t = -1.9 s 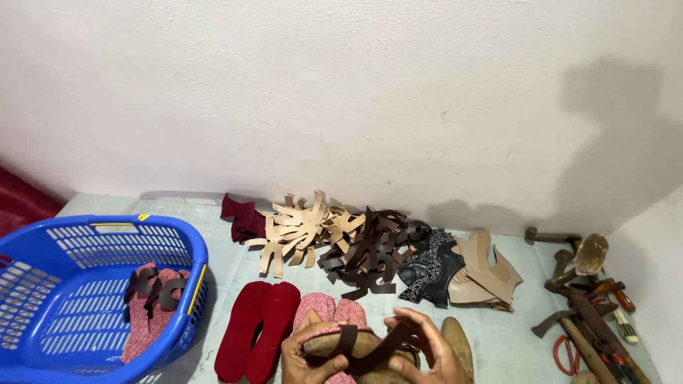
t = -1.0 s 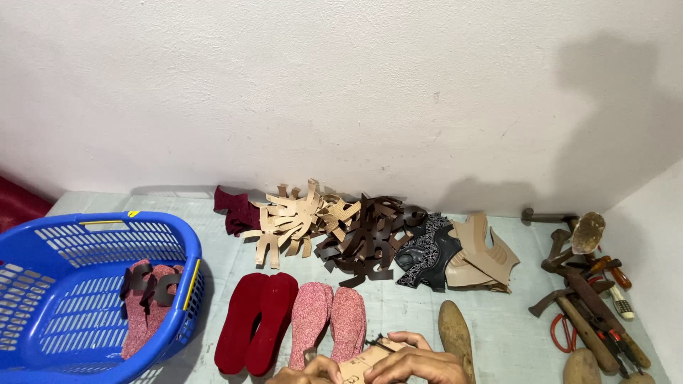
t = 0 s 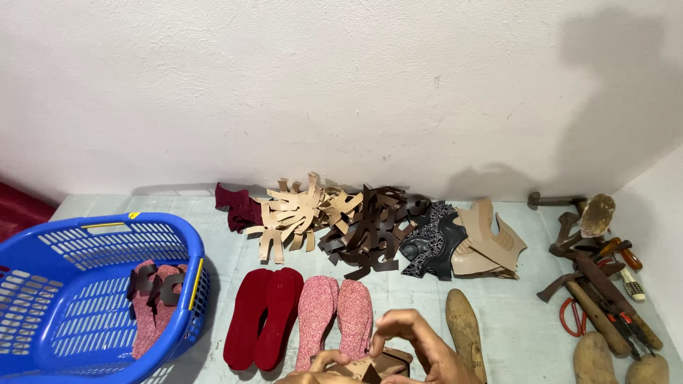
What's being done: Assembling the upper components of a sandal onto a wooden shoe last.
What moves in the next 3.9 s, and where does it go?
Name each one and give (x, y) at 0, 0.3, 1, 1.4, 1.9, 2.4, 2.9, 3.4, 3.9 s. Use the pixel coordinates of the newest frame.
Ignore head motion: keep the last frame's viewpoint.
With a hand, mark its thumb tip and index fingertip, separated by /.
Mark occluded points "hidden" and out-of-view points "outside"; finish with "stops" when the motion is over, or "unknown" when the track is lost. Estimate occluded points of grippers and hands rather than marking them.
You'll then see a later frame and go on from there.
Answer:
wooden shoe last: (393, 369) (396, 372) (364, 326) (365, 290) (347, 265) (342, 278) (346, 288) (365, 290) (344, 304)
pink sandal with brown strap: (365, 367) (371, 359) (349, 317) (330, 308) (337, 309) (352, 311) (366, 313) (351, 326) (309, 314)
left hand: (309, 370)/outside (342, 374)/(341, 368) (348, 316)/(344, 302) (307, 289)/(319, 287) (303, 288)/(315, 287) (298, 291)/(318, 283) (326, 298)/(351, 291) (315, 296)/(333, 291) (291, 298)/(293, 293)
right hand: (379, 373)/(375, 333) (386, 360)/(381, 307) (376, 372)/(386, 274) (384, 336)/(390, 318) (360, 324)/(364, 316) (359, 325)/(360, 309) (367, 321)/(366, 311) (367, 318)/(396, 272) (414, 364)/(416, 361)

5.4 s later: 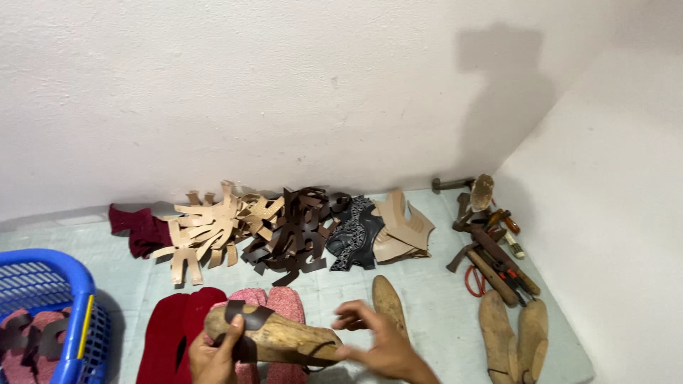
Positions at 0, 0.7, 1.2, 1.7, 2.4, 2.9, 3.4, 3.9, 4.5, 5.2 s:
wooden shoe last: (280, 338) (316, 337) (310, 329) (305, 325) (301, 332) (291, 327) (332, 332) (367, 333) (368, 319) (362, 308)
pink sandal with brown strap: (248, 325) (297, 321) (290, 313) (284, 308) (281, 314) (265, 312) (237, 318) (283, 354) (297, 359) (303, 342)
left hand: (238, 319)/(238, 313) (288, 311)/(291, 307) (288, 309)/(290, 299) (283, 303)/(280, 287) (288, 314)/(285, 292) (269, 305)/(270, 292) (216, 303)/(221, 298) (279, 329)/(287, 333) (265, 325)/(285, 325) (264, 312)/(282, 307)
right hand: (334, 353)/(337, 315) (334, 378)/(345, 325) (325, 362)/(339, 316) (320, 354)/(334, 313) (309, 351)/(313, 299) (302, 362)/(314, 310) (349, 363)/(357, 326) (367, 360)/(385, 339) (366, 338)/(384, 323) (332, 352)/(328, 320)

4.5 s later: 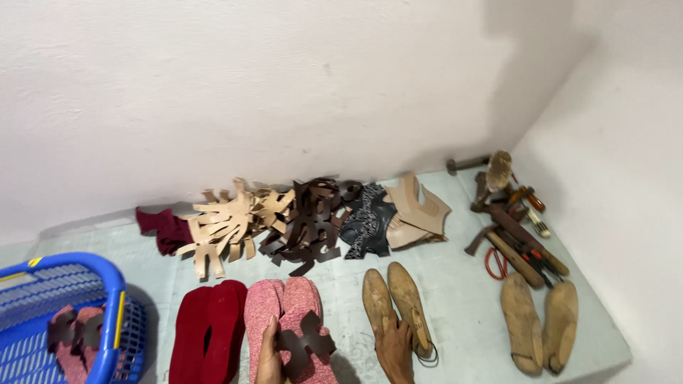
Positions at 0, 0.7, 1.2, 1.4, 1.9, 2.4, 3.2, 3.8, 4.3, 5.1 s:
pink sandal with brown strap: (305, 350) (308, 333) (282, 379) outside outside outside outside (38, 353) (72, 346) (65, 356)
left hand: (272, 319)/(293, 317) (262, 307)/(282, 301) (236, 354)/(270, 345) outside/(233, 377) outside outside outside (11, 360)/outside (54, 368)/(48, 351) outside
right hand: (375, 326)/(394, 310) (339, 342)/(334, 311) outside/(297, 350) outside/(280, 367) outside outside (49, 382)/(61, 365) (47, 348)/(51, 339) (72, 350)/(72, 340) outside

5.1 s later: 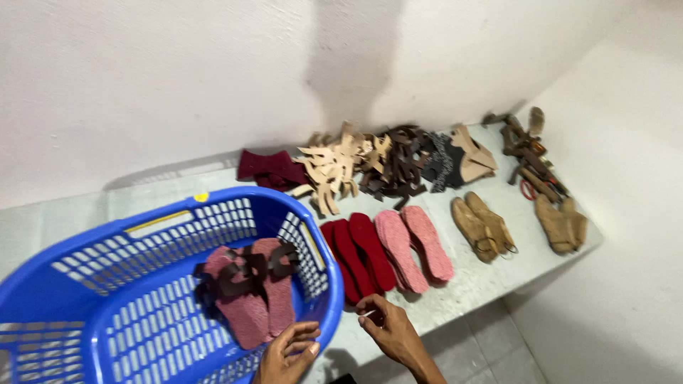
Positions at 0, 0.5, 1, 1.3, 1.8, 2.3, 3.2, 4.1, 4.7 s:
pink patterned insole: (427, 243) (427, 243) (427, 243) (427, 243) (427, 243) (413, 252) (427, 243) (443, 240) (460, 235)
wooden shoe last: (491, 222) (491, 222) (491, 222) (491, 222) (491, 222) (491, 222) (491, 222) (489, 218) (475, 230)
left hand: (316, 347)/(313, 327) (389, 352)/(380, 338) (435, 329)/(422, 322) (429, 312)/(418, 306) (427, 270)/(416, 266) (419, 261)/(397, 257) (426, 250)/(418, 249) (443, 255)/(435, 254) (457, 250)/(450, 252)
right hand: (360, 318)/(361, 311) (435, 335)/(432, 331) (431, 323)/(428, 316) (446, 299)/(441, 294) (443, 265)/(440, 264) (422, 261)/(419, 256) (435, 251)/(432, 245) (493, 245)/(492, 240) (478, 249)/(479, 235)

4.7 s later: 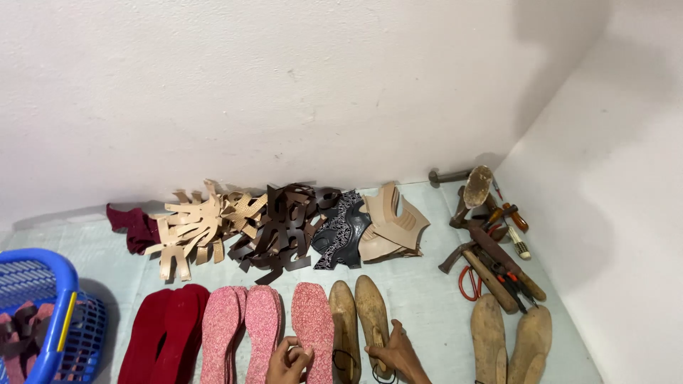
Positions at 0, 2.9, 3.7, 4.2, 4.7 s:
pink patterned insole: (314, 331) (280, 274) (220, 311) (266, 310) (305, 309)
wooden shoe last: (372, 320) (318, 303) (263, 295) (250, 299) (258, 299)
left hand: (310, 350)/(302, 349) (322, 347)/(290, 284) (255, 312)/(205, 276) (240, 314)/(195, 283) (223, 306)/(204, 292)
right hand: (366, 349)/(397, 322) (340, 326)/(348, 304) (314, 351)/(321, 313) (329, 350)/(336, 343) unknown

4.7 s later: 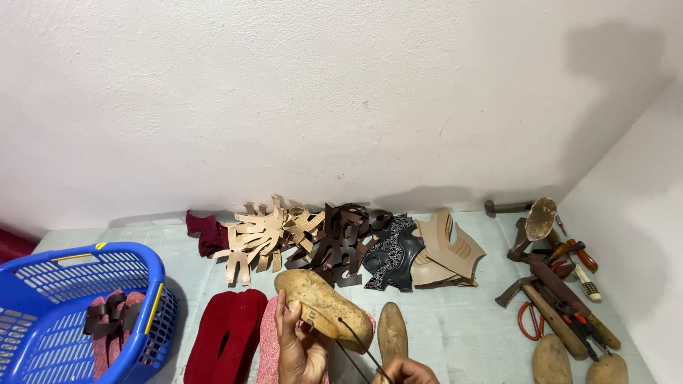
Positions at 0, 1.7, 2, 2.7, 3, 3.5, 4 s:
pink patterned insole: (369, 323) hidden hidden hidden (263, 272) (255, 262) (246, 270)
wooden shoe last: (324, 308) (282, 354) (278, 354) (281, 316) (272, 293) (261, 281) (253, 293)
left hand: (299, 307)/(279, 295) outside/(250, 358) outside/(252, 350) (260, 332)/(268, 309) (262, 308)/(264, 286) (252, 300)/(256, 274) (246, 309)/(251, 284)

